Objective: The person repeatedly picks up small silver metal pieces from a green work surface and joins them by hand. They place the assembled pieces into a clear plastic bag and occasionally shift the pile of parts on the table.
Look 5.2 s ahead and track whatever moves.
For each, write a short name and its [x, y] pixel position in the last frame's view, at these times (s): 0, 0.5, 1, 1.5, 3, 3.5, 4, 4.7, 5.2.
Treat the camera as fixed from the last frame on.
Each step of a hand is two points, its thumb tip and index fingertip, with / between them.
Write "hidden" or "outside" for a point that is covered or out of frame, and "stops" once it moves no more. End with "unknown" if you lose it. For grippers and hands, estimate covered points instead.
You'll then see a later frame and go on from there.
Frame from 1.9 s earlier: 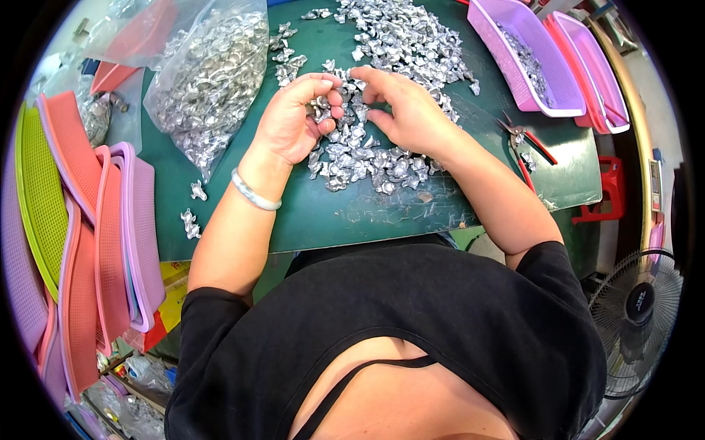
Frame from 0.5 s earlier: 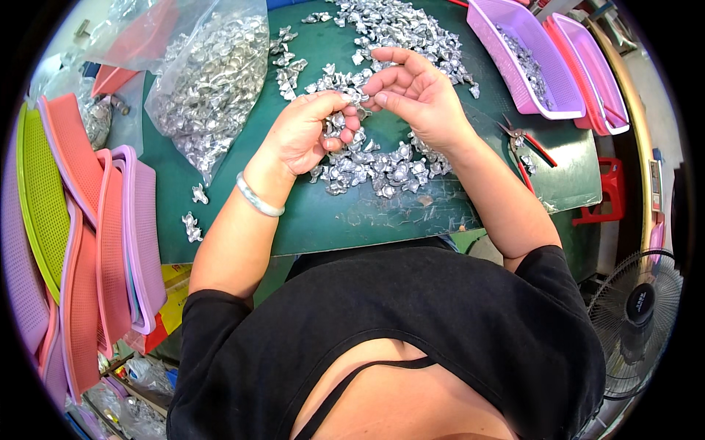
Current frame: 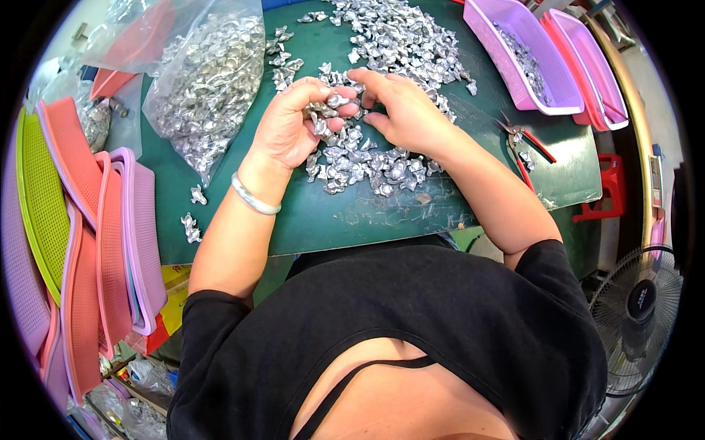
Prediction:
handful of silver metal pieces: [323, 114] [328, 119] [327, 119] [329, 119] [229, 47] [239, 40] hidden hidden hidden
small silver metal piece: hidden [355, 100] [352, 95] [352, 97] [240, 15] [252, 8] hidden hidden hidden
left hand: [323, 87]/[328, 88] [340, 92]/[344, 100] [337, 96]/[344, 104] [339, 94]/[344, 100] [233, 13]/[241, 36] [243, 8]/[257, 28] unknown
right hand: [372, 113]/[352, 76] [373, 104]/[362, 63] [367, 129]/[348, 86] [366, 130]/[346, 93] [368, 129]/[348, 111] [369, 128]/[350, 114] [365, 128]/[347, 112] [383, 93]/[371, 57] [390, 87]/[379, 56]

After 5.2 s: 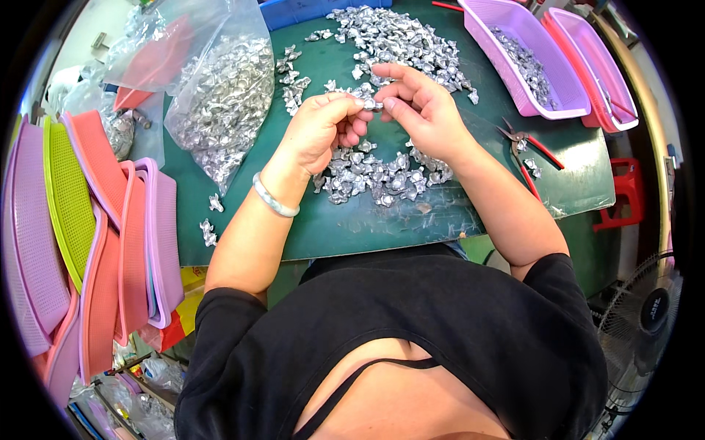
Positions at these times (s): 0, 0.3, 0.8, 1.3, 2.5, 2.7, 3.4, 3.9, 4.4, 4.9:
small silver metal piece: [372, 104] [366, 106] [363, 106] [337, 105] hidden hidden hidden hidden hidden hidden
left hand: [356, 100]/[365, 115] [351, 105]/[361, 119] [349, 107]/[353, 121] [323, 95]/[325, 104] [358, 116]/[356, 124] [348, 106]/[351, 117] [325, 99]/[333, 99] [359, 117]/[359, 122] [341, 105]/[347, 118] [333, 100]/[337, 112]
right hand: [387, 101]/[376, 72] [387, 108]/[373, 76] [381, 111]/[370, 80] [383, 150]/[353, 109] [376, 120]/[365, 84] [377, 125]/[353, 94] [375, 129]/[352, 106] [373, 118]/[360, 90] [387, 122]/[368, 98] [377, 117]/[359, 97]

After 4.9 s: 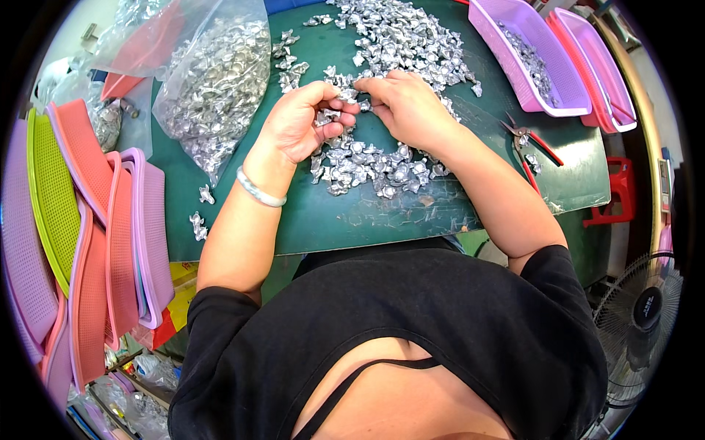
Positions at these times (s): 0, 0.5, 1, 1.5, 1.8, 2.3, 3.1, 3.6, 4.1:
handful of silver metal pieces: [326, 115] [321, 112] [327, 118] [332, 115] [335, 117] [339, 123] [332, 117] [335, 120] [342, 128]
left hand: [333, 87]/[337, 99] [332, 84]/[337, 89] [342, 96]/[345, 105] [337, 87]/[344, 93] [344, 87]/[352, 97] [354, 98]/[359, 110] [343, 92]/[350, 94] [345, 102]/[356, 96] [359, 101]/[363, 111]
right hand: [378, 106]/[360, 84] [374, 113]/[356, 84] [378, 99]/[371, 63] [401, 106]/[379, 77] [399, 108]/[377, 72] [404, 94]/[393, 62] [392, 103]/[374, 80] [389, 99]/[373, 73] [386, 96]/[371, 62]

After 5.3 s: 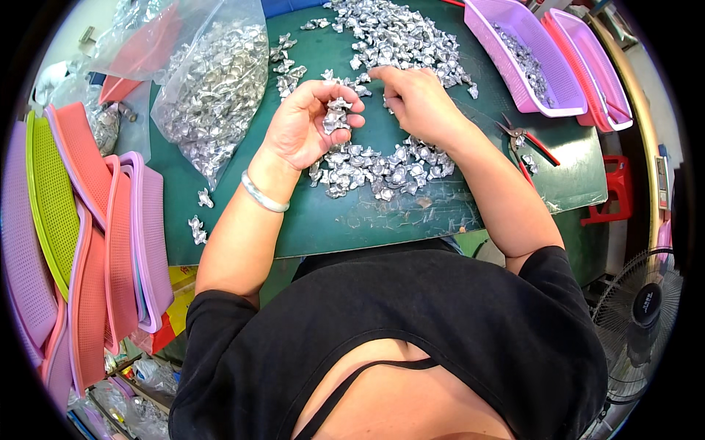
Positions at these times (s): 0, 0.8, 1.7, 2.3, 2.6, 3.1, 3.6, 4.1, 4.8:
handful of silver metal pieces: [335, 117] [332, 126] [344, 131] [338, 127] [337, 121] [347, 131] [339, 126] [339, 123] [349, 130]
small silver metal piece: hidden hidden hidden hidden hidden hidden hidden [388, 109] [373, 106]
left hand: [335, 88]/[344, 95] [348, 100]/[355, 102] [360, 99]/[366, 115] [351, 97]/[358, 109] [339, 93]/[354, 96] [361, 100]/[366, 112] [349, 96]/[353, 112] [345, 94]/[347, 100] [360, 102]/[368, 112]
right hand: [394, 98]/[376, 75] [397, 93]/[377, 67] [380, 96]/[368, 62] [391, 110]/[369, 83] [384, 100]/[370, 65] [388, 98]/[371, 60] [408, 121]/[382, 92] [392, 104]/[374, 62] [387, 107]/[367, 61]

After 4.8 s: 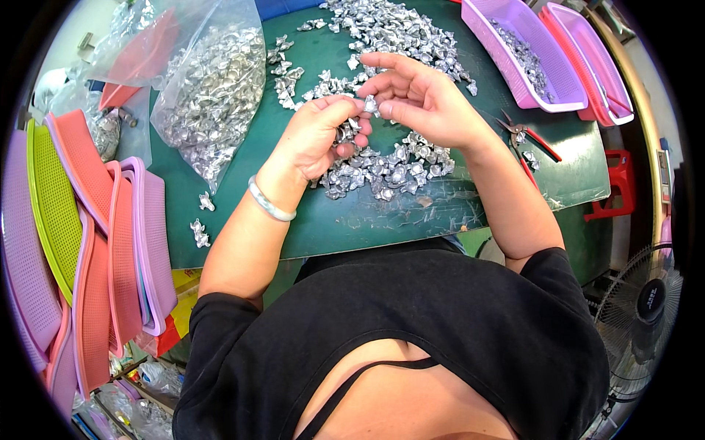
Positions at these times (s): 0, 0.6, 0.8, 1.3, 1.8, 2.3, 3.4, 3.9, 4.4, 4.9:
small silver metal piece: hidden hidden hidden hidden hidden hidden hidden [388, 81] [375, 88] [375, 96]
left hand: [358, 102]/[366, 112] [356, 97]/[367, 114] [359, 98]/[368, 114] [357, 102]/[366, 110] [350, 93]/[363, 105] [342, 90]/[356, 98] [341, 98]/[354, 99] [351, 95]/[365, 102] [361, 102]/[375, 105] [363, 101]/[376, 110]
right hand: [385, 106]/[363, 61] [389, 101]/[364, 63] [390, 99]/[365, 59] [388, 99]/[367, 54] [384, 103]/[368, 55] [406, 117]/[376, 85] [413, 108]/[383, 79] [399, 84]/[379, 47] [390, 86]/[373, 51] [382, 92]/[368, 67]

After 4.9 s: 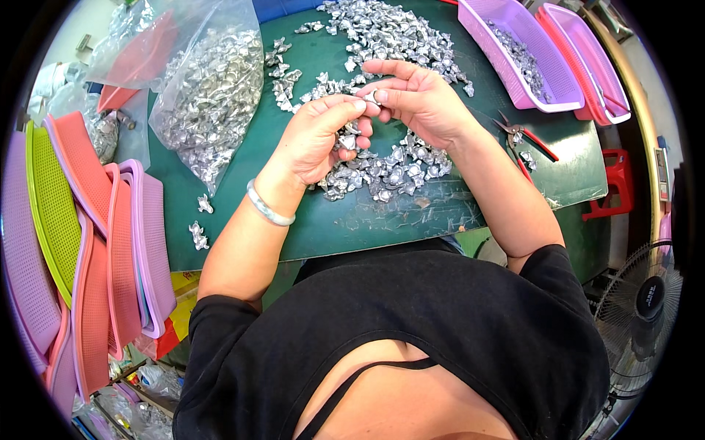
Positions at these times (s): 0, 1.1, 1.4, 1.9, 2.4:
handful of silver metal pieces: [347, 135] [340, 129] [334, 122] [341, 132] [339, 132]
small silver metal piece: hidden hidden [401, 111] [370, 103] [363, 99]
left hand: [361, 103]/[373, 111] [346, 97]/[358, 110] [331, 90]/[345, 100] [354, 100]/[360, 109] [350, 102]/[359, 111]
right hand: [380, 93]/[366, 69] [386, 94]/[369, 62] [403, 113]/[379, 81] [388, 106]/[365, 69] [382, 103]/[365, 62]

